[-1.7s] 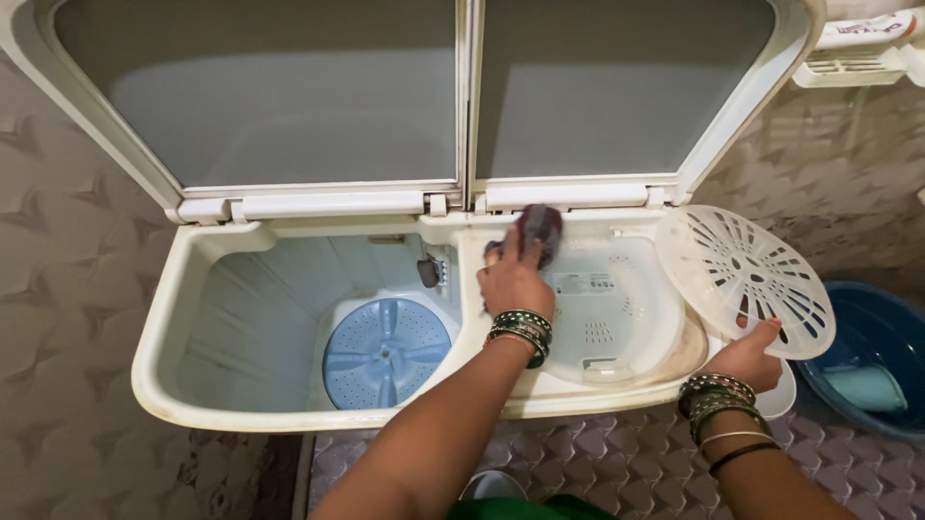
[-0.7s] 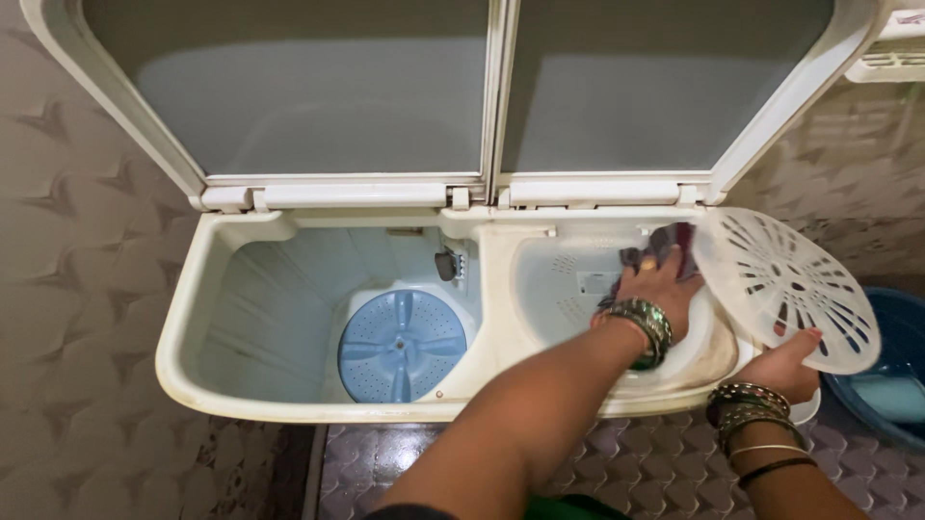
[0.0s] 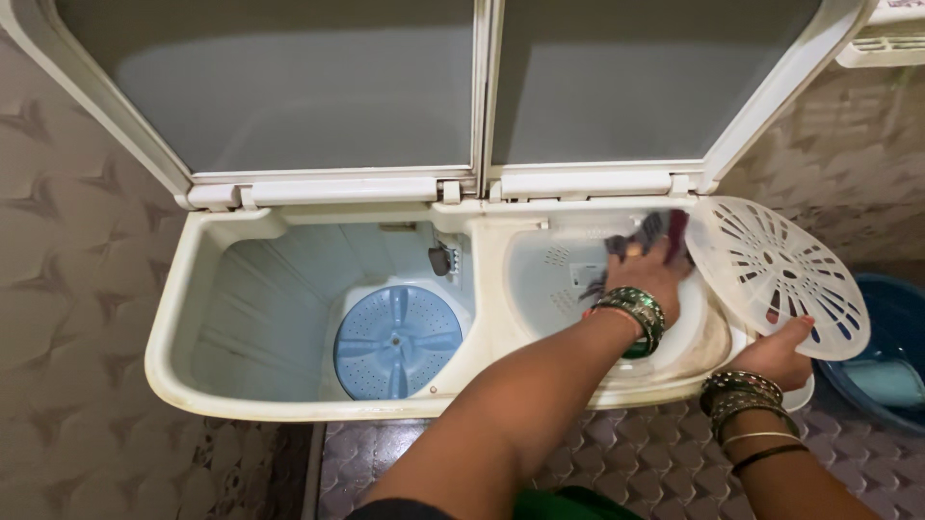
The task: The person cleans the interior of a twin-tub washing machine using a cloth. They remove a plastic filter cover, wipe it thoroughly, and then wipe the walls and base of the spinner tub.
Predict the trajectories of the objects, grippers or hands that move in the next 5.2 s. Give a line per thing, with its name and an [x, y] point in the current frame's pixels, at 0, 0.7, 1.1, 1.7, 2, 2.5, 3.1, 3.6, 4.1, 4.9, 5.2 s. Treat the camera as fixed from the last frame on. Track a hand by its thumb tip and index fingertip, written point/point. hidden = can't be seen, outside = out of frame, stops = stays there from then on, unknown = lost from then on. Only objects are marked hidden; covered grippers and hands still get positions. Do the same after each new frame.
grey and maroon striped cloth: [656, 237] [632, 227] [641, 264] [646, 282] [653, 282] [597, 234] [592, 232] [588, 223] [658, 302] [554, 226] [691, 343]
left hand: [663, 290]/[675, 256] [617, 273]/[641, 254] [589, 284]/[625, 284] [585, 299]/[636, 296] [610, 327]/[656, 304] [588, 279]/[608, 242] [579, 279]/[604, 249] [563, 268]/[590, 254] [593, 324]/[641, 315] [536, 274]/[555, 250] [627, 363]/[670, 354]
right hand: [812, 317]/[770, 321] [811, 317]/[765, 333] [813, 318]/[766, 333] [809, 317]/[765, 334] [813, 320]/[769, 331] [810, 318]/[769, 326] [811, 321]/[771, 330] [808, 316]/[770, 335] [810, 318]/[767, 337] [809, 319]/[768, 344] [804, 317]/[763, 336]

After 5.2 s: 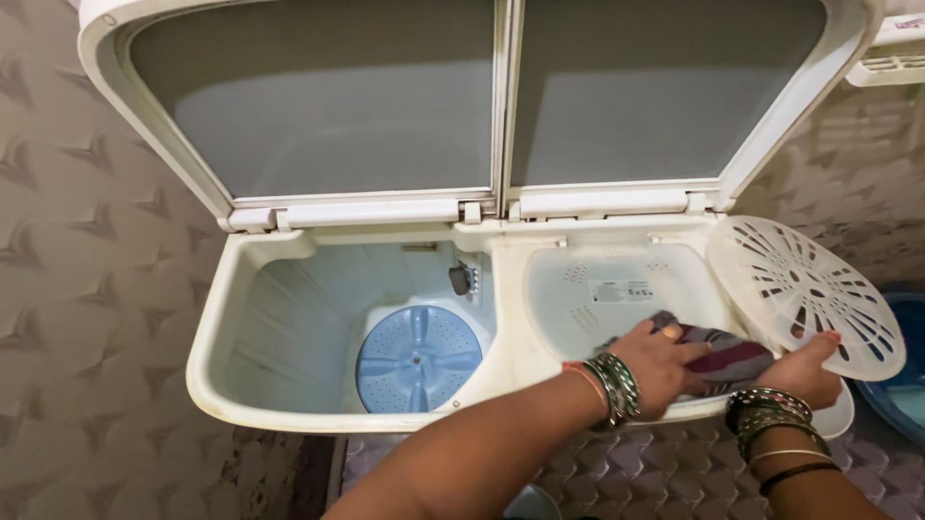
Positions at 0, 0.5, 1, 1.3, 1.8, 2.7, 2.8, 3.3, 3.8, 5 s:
grey and maroon striped cloth: [717, 357] [669, 295] [585, 240] [723, 357] [668, 299] [665, 267] [612, 237] [655, 281] [712, 351] [678, 323]
left hand: [650, 377]/[695, 368] [647, 347]/[670, 312] [572, 280]/[584, 255] [654, 375]/[701, 360] [629, 347]/[670, 326] [618, 302]/[647, 289] [601, 278]/[618, 261] [611, 310]/[639, 302] [650, 369]/[681, 369] [645, 356]/[660, 343]

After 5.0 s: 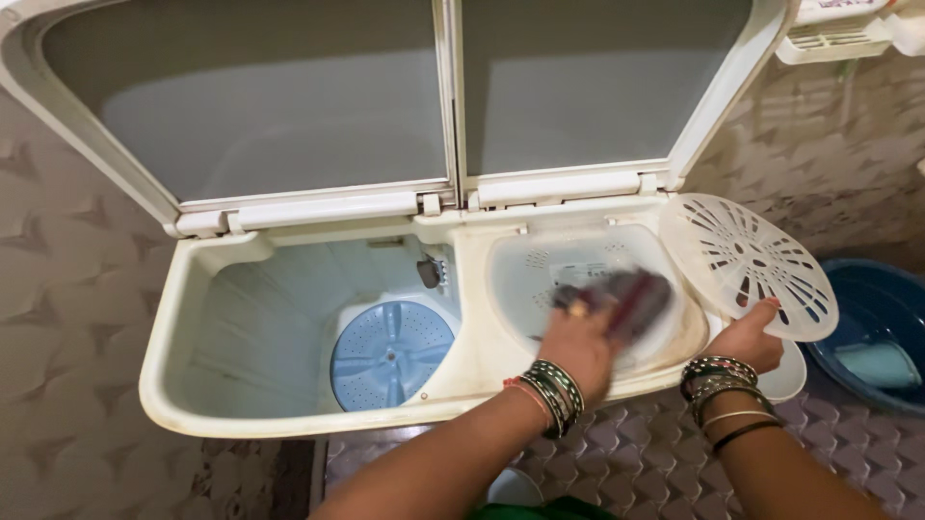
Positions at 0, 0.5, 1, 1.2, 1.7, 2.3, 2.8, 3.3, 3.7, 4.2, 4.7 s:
grey and maroon striped cloth: [629, 303] [534, 240] [524, 231] [584, 263] [535, 232] [524, 228] [587, 265] [668, 330] [549, 248] [536, 230] [624, 286]
left hand: [599, 337]/[613, 324] [543, 294]/[555, 262] [520, 280]/[531, 260] [582, 310]/[589, 274] [540, 277]/[551, 256] [523, 262]/[520, 244] [565, 288]/[573, 281] [607, 346]/[639, 346] [555, 300]/[574, 274] [530, 286]/[547, 262] [583, 308]/[608, 300]

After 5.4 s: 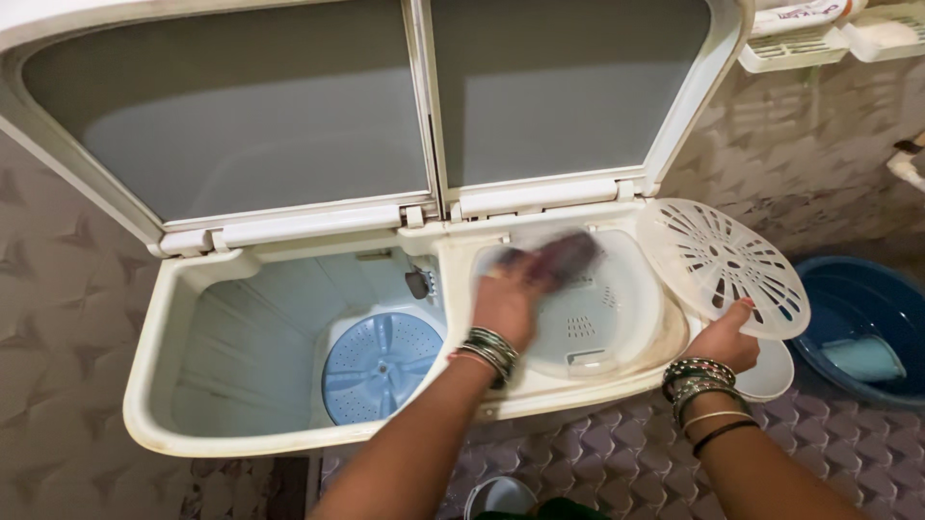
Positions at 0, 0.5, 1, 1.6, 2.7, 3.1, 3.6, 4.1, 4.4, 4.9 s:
grey and maroon striped cloth: [558, 260] [628, 325] [625, 319] [607, 297] [511, 247] [591, 286] [655, 336] [566, 266] [612, 297] [655, 331]
left hand: [523, 296]/[546, 285] [578, 352]/[599, 343] [578, 350]/[602, 327] [577, 339]/[604, 322] [509, 304]/[526, 271] [549, 326]/[573, 307] [601, 366]/[632, 343] [562, 328]/[586, 296] [569, 320]/[591, 315] [619, 362]/[639, 355]

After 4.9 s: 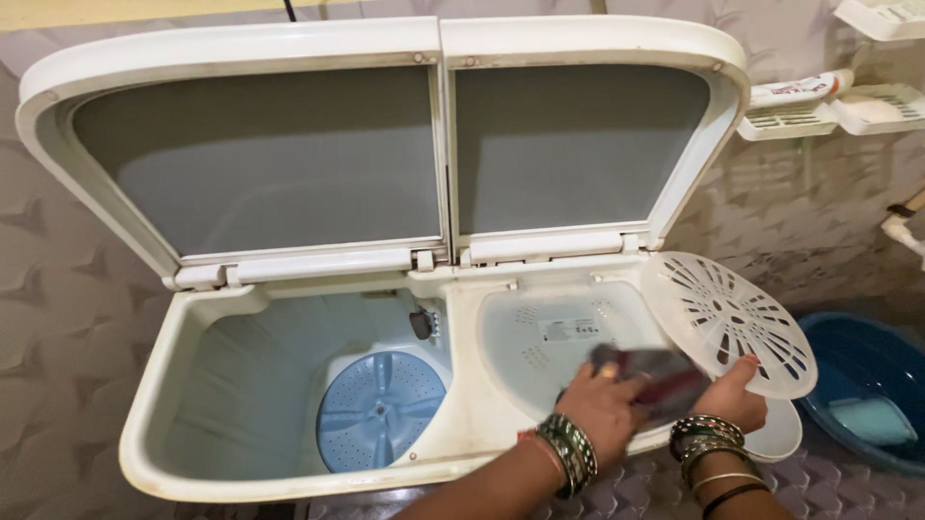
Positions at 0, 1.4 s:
left hand: [624, 413]/[644, 407] [611, 397]/[631, 386]

